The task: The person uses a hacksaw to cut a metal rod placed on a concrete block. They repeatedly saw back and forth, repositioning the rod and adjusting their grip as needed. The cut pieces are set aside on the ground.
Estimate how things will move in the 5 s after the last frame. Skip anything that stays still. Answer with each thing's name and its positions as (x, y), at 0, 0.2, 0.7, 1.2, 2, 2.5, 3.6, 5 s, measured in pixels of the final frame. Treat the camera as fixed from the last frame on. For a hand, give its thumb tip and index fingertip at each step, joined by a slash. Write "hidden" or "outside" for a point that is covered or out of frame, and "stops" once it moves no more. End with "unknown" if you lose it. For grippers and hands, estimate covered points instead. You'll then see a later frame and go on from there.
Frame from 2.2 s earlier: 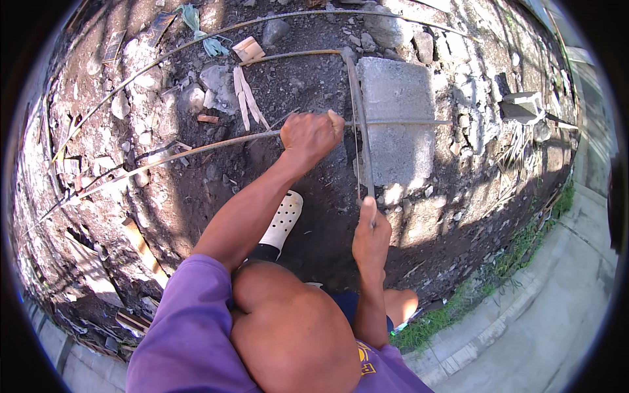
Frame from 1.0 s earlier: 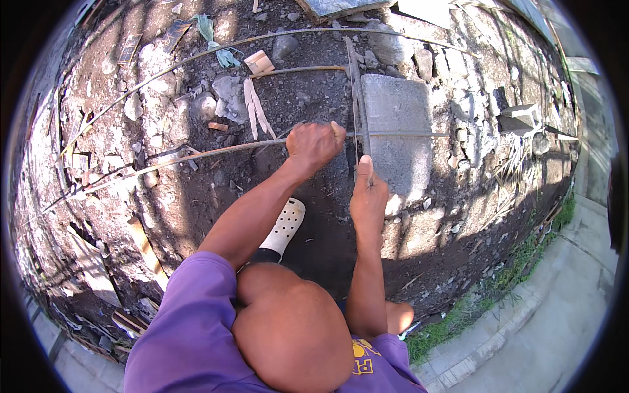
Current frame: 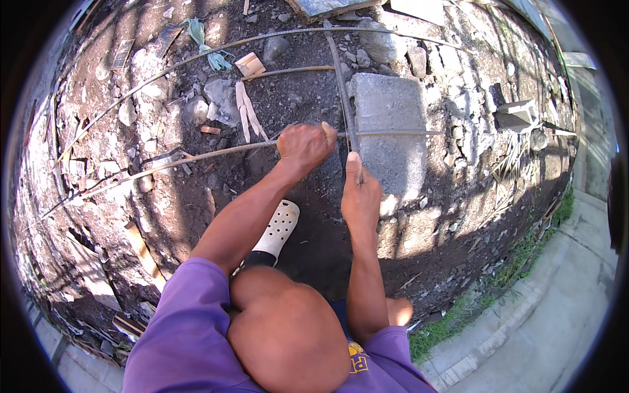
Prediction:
metal-frame hacksaw: (345, 98) (356, 185) (356, 166) (355, 160) (353, 128) (354, 138) (351, 108) (358, 208)
right hand: (352, 171)/(350, 192) (359, 248)/(351, 263) (358, 237)/(352, 248) (358, 233)/(351, 250) (361, 193)/(352, 217) (362, 193)/(353, 219) (361, 182)/(354, 205) (358, 264)/(348, 276)

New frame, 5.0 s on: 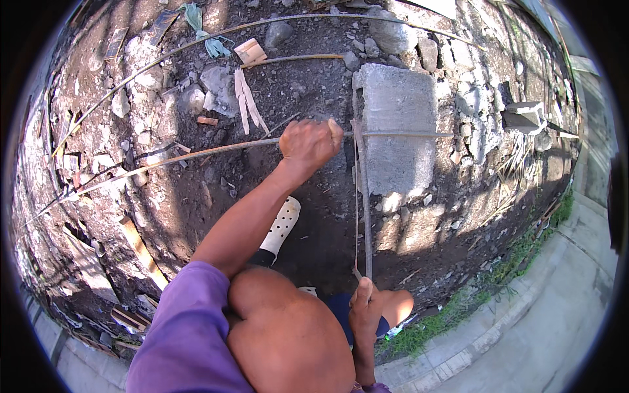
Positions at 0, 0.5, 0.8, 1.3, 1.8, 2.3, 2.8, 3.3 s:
metal-frame hacksaw: (363, 206) (362, 182) (356, 105) (356, 95) (360, 129) (362, 202) (363, 213) (361, 187)
right hand: (361, 266)/(350, 276) (360, 254)/(352, 258) (359, 177)/(351, 194) (359, 175)/(354, 197) (364, 197)/(355, 219) (362, 259)/(349, 275) (360, 274)/(348, 286) (358, 257)/(350, 264)

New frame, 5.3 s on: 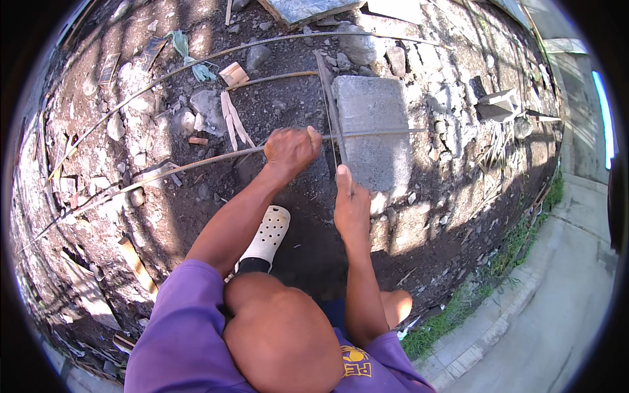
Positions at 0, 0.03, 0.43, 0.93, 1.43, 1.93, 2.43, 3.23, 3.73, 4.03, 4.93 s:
metal-frame hacksaw: (332, 118) (333, 130) (332, 105) (335, 128) (342, 157) (345, 185) (348, 202) (336, 119) (333, 109) (344, 181) (343, 168)
right hand: (344, 181)/(341, 199) (344, 192)/(341, 207) (343, 159)/(341, 183) (347, 187)/(341, 213) (351, 217)/(344, 237) (354, 237)/(345, 254) (355, 250)/(346, 262) (342, 181)/(337, 199) (341, 166)/(335, 185) (351, 240)/(345, 252) (359, 231)/(349, 256)

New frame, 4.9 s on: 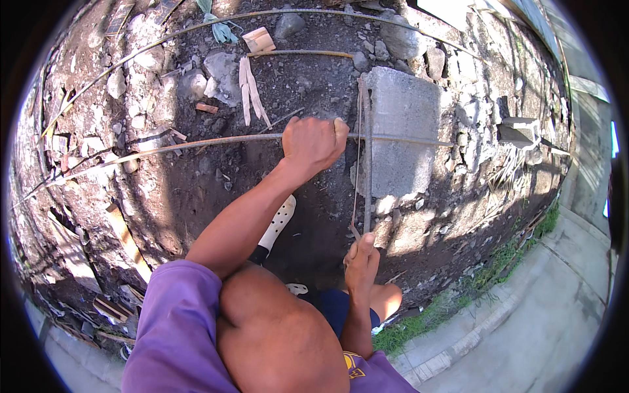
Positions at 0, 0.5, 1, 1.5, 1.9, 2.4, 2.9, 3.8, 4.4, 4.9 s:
metal-frame hacksaw: (363, 164) (365, 112) (362, 210) (359, 200) (360, 116) (365, 109) (360, 87) (359, 208) (361, 182) (358, 200)
right hand: (368, 235)/(352, 257) (376, 176)/(359, 198) (364, 276)/(344, 288) (360, 269)/(345, 276) (362, 192)/(349, 212) (359, 179)/(347, 201) (365, 156)/(356, 183) (358, 265)/(342, 279) (363, 239)/(346, 259) (356, 261)/(342, 275)

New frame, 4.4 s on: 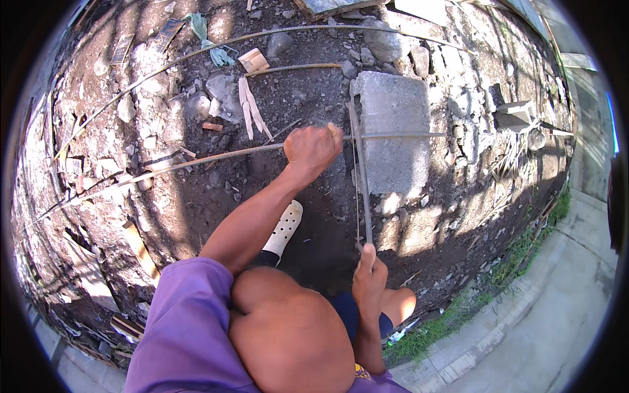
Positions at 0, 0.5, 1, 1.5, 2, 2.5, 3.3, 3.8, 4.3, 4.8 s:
metal-frame hacksaw: (361, 182) (360, 199) (361, 188) (355, 130) (436, 213) (404, 179) (409, 232) stops
long steel rebar rod: (226, 154) (225, 149) (227, 153) (222, 151) (228, 152) (224, 155) (217, 229) (189, 236) (146, 226) (134, 213)
left hand: (333, 125)/(320, 145) (331, 122)/(319, 141) (335, 126)/(321, 144) (332, 124)/(319, 142) (333, 125)/(318, 141) (321, 145)/(309, 135) (311, 219)/(288, 222) (253, 233)/(238, 232) (188, 217)/(174, 217) (195, 203)/(184, 202)
right hand: (367, 235)/(353, 257) (362, 257)/(351, 273) (363, 246)/(350, 267) (360, 191)/(352, 209) (421, 297)/(393, 305) (401, 258)/(374, 272) (411, 245)/(419, 240) (322, 231)/(343, 224) (325, 212)/(347, 208) (327, 192)/(348, 189)

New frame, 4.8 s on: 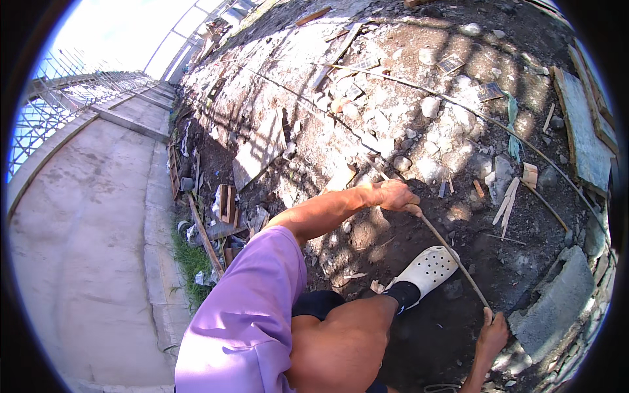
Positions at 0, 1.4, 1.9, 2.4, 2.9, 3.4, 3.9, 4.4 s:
long steel rebar rod: (374, 168) (363, 163) (362, 167) (363, 164) (365, 168) (364, 169) (371, 180) (383, 183)
short steel rebar piece: hidden hidden hidden hidden hidden hidden (451, 342) outside
left hand: (420, 217)/(409, 207) (418, 228)/(407, 221) (417, 229)/(407, 222) (417, 228)/(407, 221) (416, 228)/(404, 221) (409, 227)/(396, 218) (405, 221)/(394, 212) (400, 207)/(392, 198)
right hand: (488, 309)/(496, 321) (458, 332)/(463, 341) (462, 323)/(459, 343) (466, 325)/(464, 340) (452, 317)/(446, 332) (442, 314)/(436, 333) (451, 348)/(448, 367) outside

